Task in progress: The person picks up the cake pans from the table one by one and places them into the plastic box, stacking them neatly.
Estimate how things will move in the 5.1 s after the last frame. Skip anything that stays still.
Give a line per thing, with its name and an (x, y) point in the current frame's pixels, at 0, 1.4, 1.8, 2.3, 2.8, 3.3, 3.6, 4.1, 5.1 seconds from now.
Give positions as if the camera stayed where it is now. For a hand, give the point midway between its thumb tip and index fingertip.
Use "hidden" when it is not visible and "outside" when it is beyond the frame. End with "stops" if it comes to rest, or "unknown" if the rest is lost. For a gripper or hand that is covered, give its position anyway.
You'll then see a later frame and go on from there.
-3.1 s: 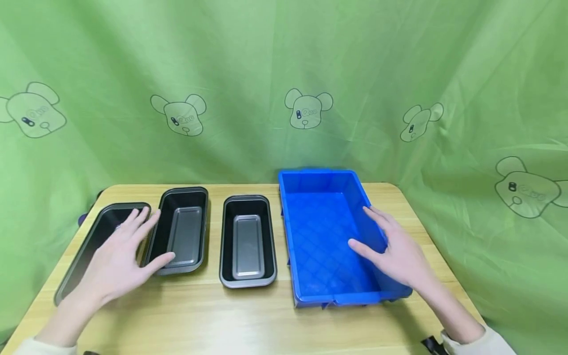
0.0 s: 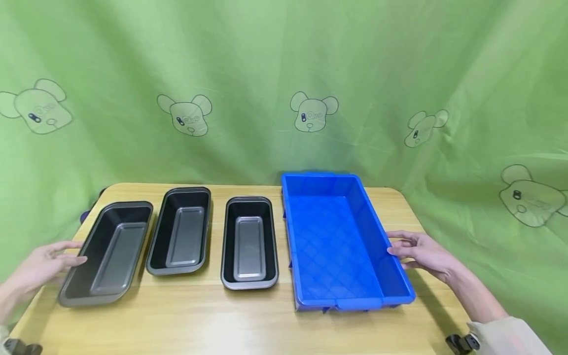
dark metal loaf pan: hidden hidden hidden hidden (170, 217) (202, 212) (221, 208) (247, 205) (293, 204)

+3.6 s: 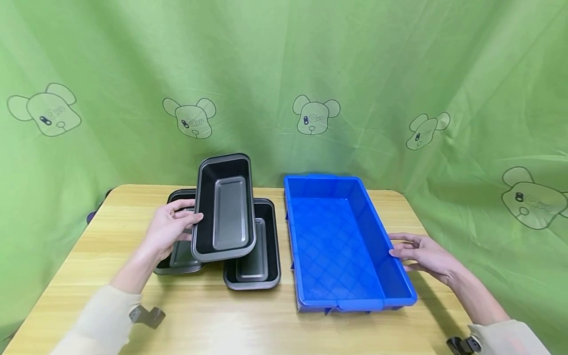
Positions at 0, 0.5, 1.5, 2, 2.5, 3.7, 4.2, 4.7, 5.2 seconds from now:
dark metal loaf pan: (225, 207) (250, 205) (295, 205) (315, 206) (326, 210) (348, 224) (348, 224) (349, 230) (349, 237)
left hand: (216, 208) (239, 206) (285, 207) (303, 208) (315, 211) (337, 222) (338, 224) (340, 230) (341, 235)

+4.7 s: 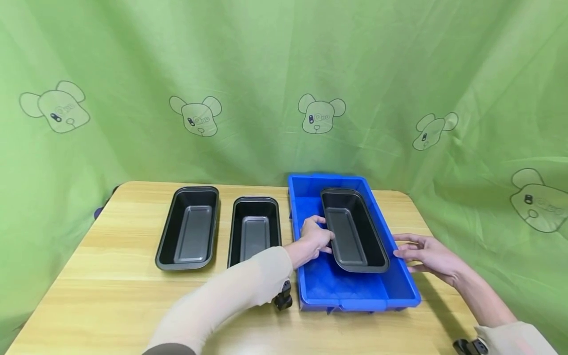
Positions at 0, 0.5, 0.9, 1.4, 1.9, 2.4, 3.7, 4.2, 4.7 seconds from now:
left hand: (344, 229) (345, 235) (346, 237) (347, 236) (341, 229) (333, 227) (252, 200) (216, 194) (190, 200)

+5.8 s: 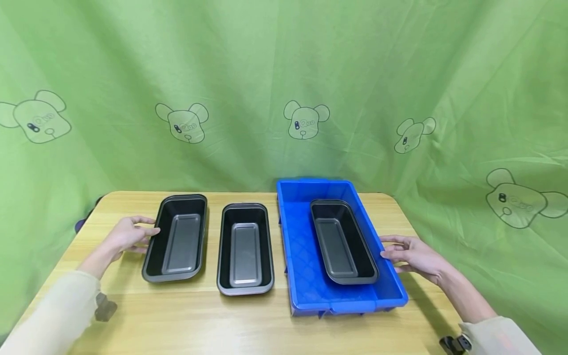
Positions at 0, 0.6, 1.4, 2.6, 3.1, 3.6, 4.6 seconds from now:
dark metal loaf pan: (176, 238) (176, 238) (176, 238) (175, 232) (181, 224) (189, 218) (216, 212)
left hand: (172, 225) (173, 229) (175, 229) (170, 223) (174, 214) (182, 209) (207, 203)

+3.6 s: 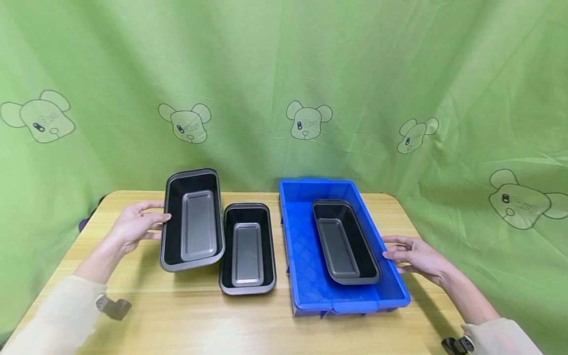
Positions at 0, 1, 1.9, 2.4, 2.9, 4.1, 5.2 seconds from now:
dark metal loaf pan: (193, 219) (219, 213) (249, 213) (269, 213) (288, 213) (332, 224) (346, 232)
left hand: (184, 210) (210, 203) (238, 204) (258, 204) (276, 204) (318, 212) (332, 220)

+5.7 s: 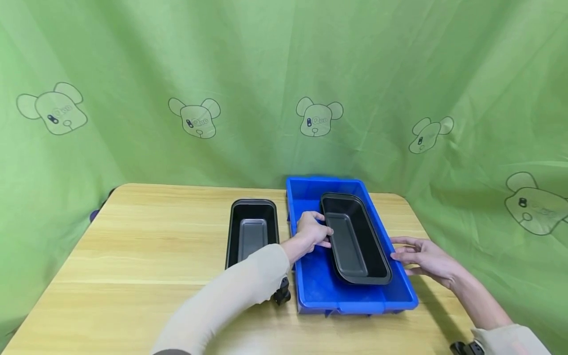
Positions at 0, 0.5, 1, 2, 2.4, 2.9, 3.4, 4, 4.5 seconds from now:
left hand: (343, 225) (345, 226) (343, 229) (329, 222) (303, 213) (267, 207) (243, 215) (244, 230) (247, 233)

